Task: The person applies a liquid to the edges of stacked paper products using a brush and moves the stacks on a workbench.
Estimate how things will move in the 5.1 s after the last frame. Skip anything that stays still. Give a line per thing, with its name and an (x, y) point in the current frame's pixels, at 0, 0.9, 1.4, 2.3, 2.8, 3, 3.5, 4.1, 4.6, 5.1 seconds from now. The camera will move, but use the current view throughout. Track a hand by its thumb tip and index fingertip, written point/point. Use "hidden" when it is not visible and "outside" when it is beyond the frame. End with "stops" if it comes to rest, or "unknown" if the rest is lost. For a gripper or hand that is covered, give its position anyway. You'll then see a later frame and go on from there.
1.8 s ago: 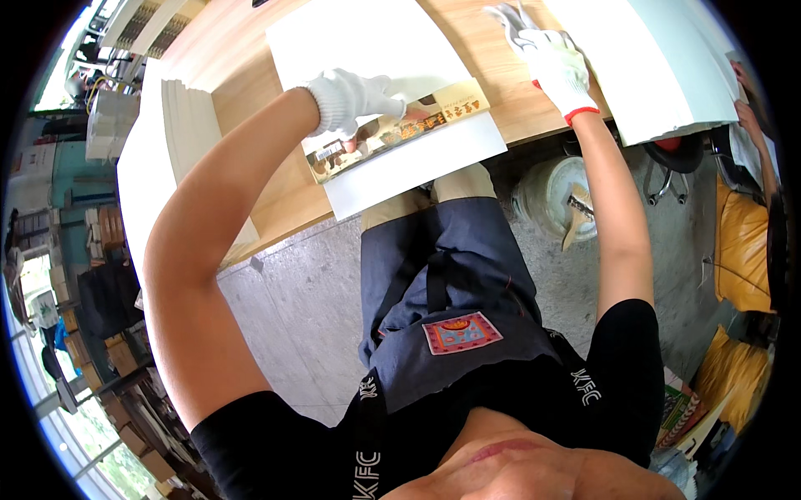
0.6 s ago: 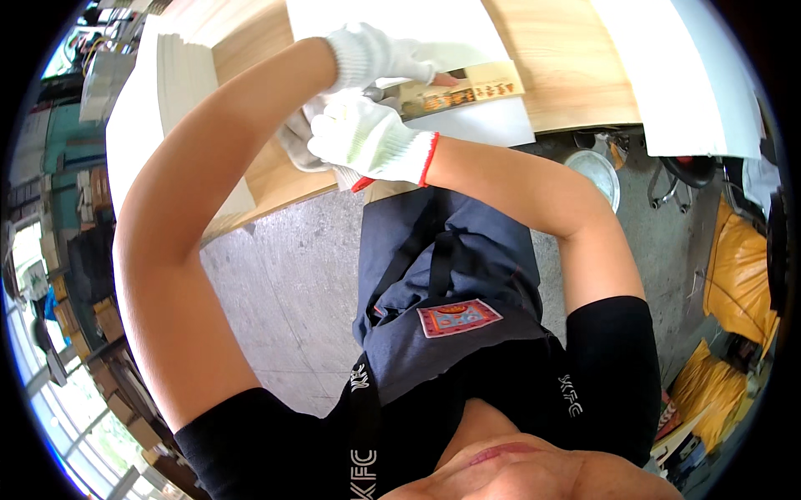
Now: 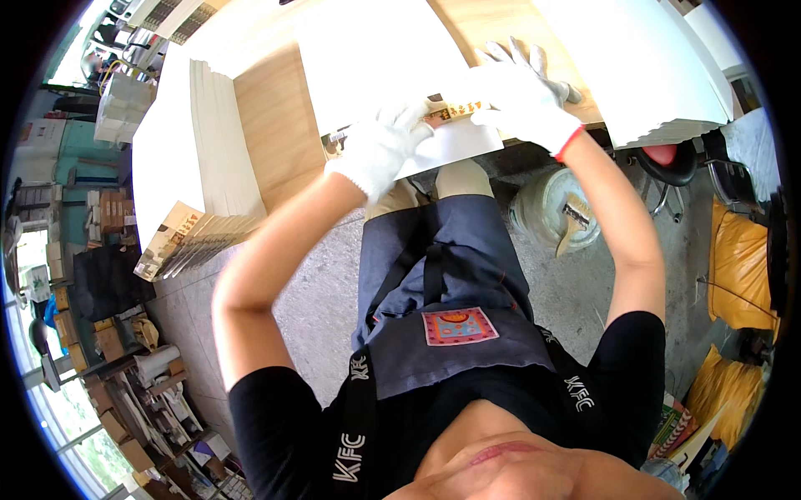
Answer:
batch of white sheets with printed edge: (382, 62) (369, 48) (173, 162) (165, 153) stops
batch of white sheets with printed edge: (663, 50) (663, 50) (663, 50) (663, 50) (663, 50) (663, 50) (670, 48) (671, 50) (687, 58) (680, 52)
left hand: (401, 151)/(436, 119) (316, 120)/(322, 117) (131, 264)/(134, 239) (145, 226)/(117, 217) (563, 35)/(577, 54) (619, 35)/(627, 58) (618, 22)/(624, 37) (631, 32)/(630, 44) (631, 42)/(631, 54) (634, 43)/(632, 46)
right hand: (493, 101)/(477, 67) (445, 37)/(432, 38) (260, 54)/(249, 44) (208, 132)/(223, 113) (413, 155)/(407, 147) (439, 155)/(440, 141) (467, 164)/(467, 159) (635, 145)/(647, 124) (670, 146)/(679, 122) (651, 139)/(664, 106)

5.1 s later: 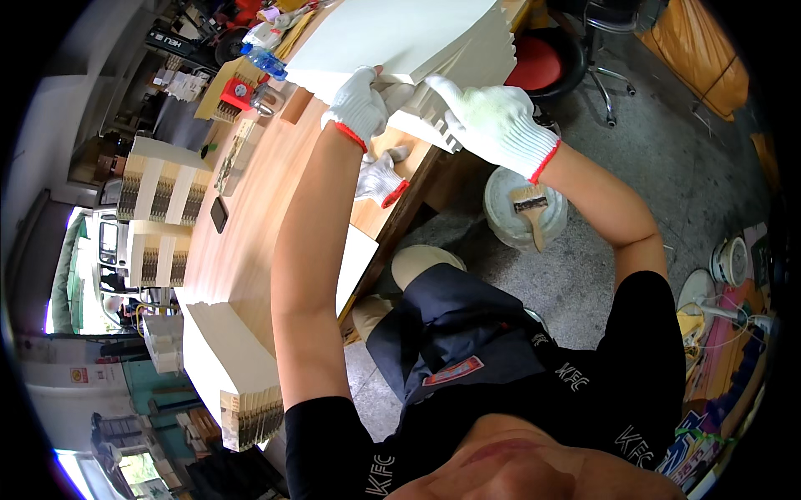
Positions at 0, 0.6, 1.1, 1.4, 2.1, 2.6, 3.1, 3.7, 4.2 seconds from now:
batch of white sheets with printed edge: (388, 31) (398, 26) (319, 157) (302, 234) (313, 246) (311, 249) (316, 245) (311, 249) (306, 245)
left hand: (375, 70)/(383, 69) (369, 72)/(379, 70) (245, 226)/(255, 216) (270, 298)/(272, 281) (330, 323)/(303, 322) (331, 324)/(303, 322) (331, 323)/(302, 320) (331, 323)/(301, 319) (338, 324)/(311, 300)
right hand: (450, 119)/(431, 83) (537, 23)/(529, 3) (396, 102)/(408, 122) (345, 200)/(341, 183) (373, 235)/(355, 205) (371, 239)/(353, 207) (374, 238)/(353, 205) (371, 239)/(353, 207) (367, 236)/(352, 205)

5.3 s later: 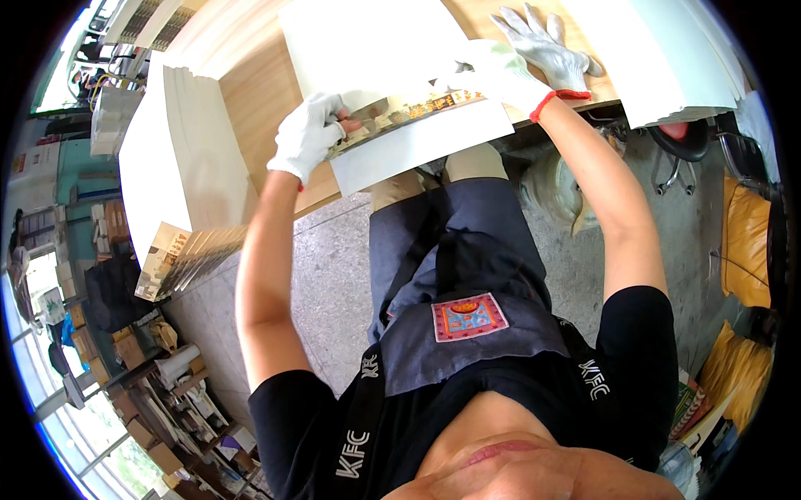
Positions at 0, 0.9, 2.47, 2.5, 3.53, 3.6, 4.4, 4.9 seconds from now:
loose grey-white work glove with red cuff: (548, 52) (451, 92) (549, 50) stops
batch of white sheets with printed edge: (382, 56) (386, 43) (375, 43) (370, 41) (145, 182) (136, 189) (145, 170) (145, 170)
left hand: (355, 126)/(343, 113) (373, 106)/(425, 83) (342, 135)/(348, 130) (344, 130)/(349, 124) (124, 288)/(128, 275) (123, 286)/(129, 274) (182, 182)/(154, 148) (627, 39)/(635, 58)
right hand: (449, 79)/(454, 65) (484, 102)/(467, 85) (499, 64)/(482, 45) (498, 63)/(480, 44) (211, 69)/(196, 32) (174, 101)/(168, 72) (251, 142)/(272, 121) (513, 170)/(512, 167)

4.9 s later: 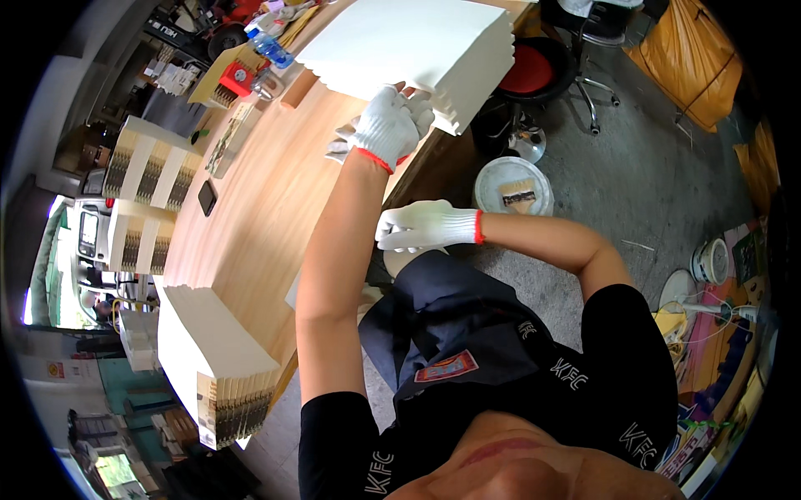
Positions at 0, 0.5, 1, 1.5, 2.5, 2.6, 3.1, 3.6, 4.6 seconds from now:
batch of white sheets with printed edge: (407, 40) (404, 31) (404, 35) (401, 35) (292, 235) (295, 237) (290, 242) (291, 242) (295, 246)
left hand: (387, 90)/(406, 93) (400, 68)/(414, 81) (388, 75)/(407, 81) (375, 67)/(389, 70) (284, 293)/(276, 294) (296, 303)/(276, 303) (321, 310)/(294, 307) (319, 311)/(289, 304) (325, 314)/(293, 309)
right hand: (382, 247)/(392, 244) (458, 106)/(450, 83) (467, 91)/(454, 63) (533, 35)/(529, 15) (344, 184)/(337, 169) (347, 189)/(341, 169) (371, 215)/(351, 183) unknown

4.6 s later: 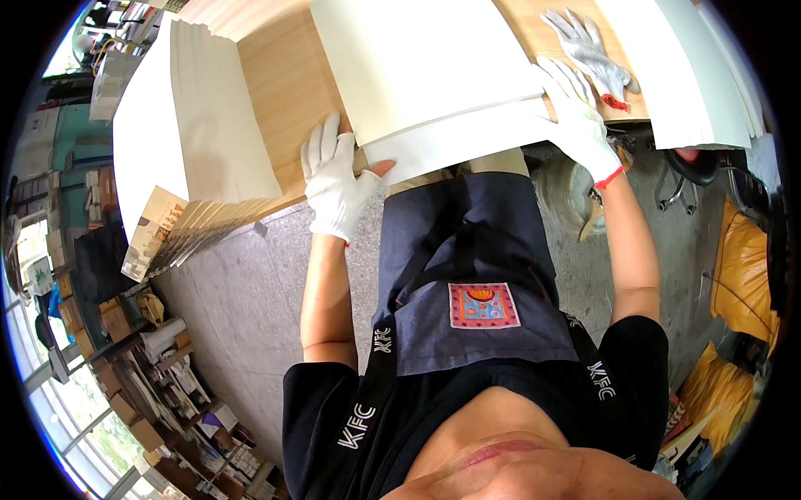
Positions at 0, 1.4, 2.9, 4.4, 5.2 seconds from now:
loose grey-white work glove with red cuff: (591, 56) (591, 56) (591, 56) (357, 147) (594, 49)
batch of white sheets with printed edge: (425, 62) (424, 51) (430, 45) (434, 34) (425, 39)
left hand: (386, 162)/(349, 129) (415, 172)/(413, 131) (389, 117)/(369, 112) (424, 84)/(458, 69) (401, 150)/(407, 131)
right hand: (530, 113)/(538, 66) (504, 83)/(500, 62) (489, 79)/(494, 67) (413, 137)/(395, 127) (534, 94)/(512, 68)

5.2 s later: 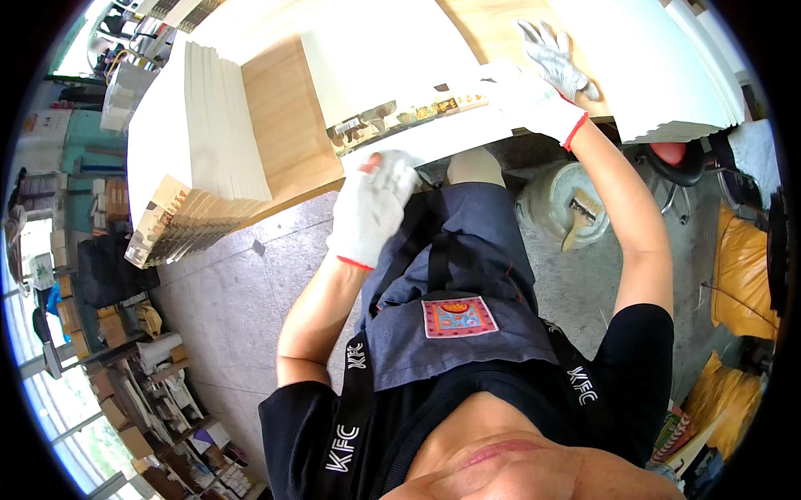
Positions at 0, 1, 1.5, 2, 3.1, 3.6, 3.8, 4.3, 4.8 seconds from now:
batch of white sheets with printed edge: (388, 60) (234, 101) (138, 172) (136, 183) (160, 138) (166, 139) stops
left hand: (373, 157)/(380, 142) (271, 134)/(265, 121) (135, 238)/(141, 230) (146, 250)/(151, 237) (207, 274)/(204, 257) (234, 232)/(247, 201) (241, 242)/(257, 212) (334, 198)/(337, 203) (628, 48)/(636, 78)
right hand: (499, 105)/(477, 82) outside (196, 78)/(212, 58) (221, 61)/(243, 55) (246, 54)/(248, 53) (234, 56)/(235, 56) (224, 68)/(226, 61) (397, 155)/(397, 150) (534, 186)/(526, 185)

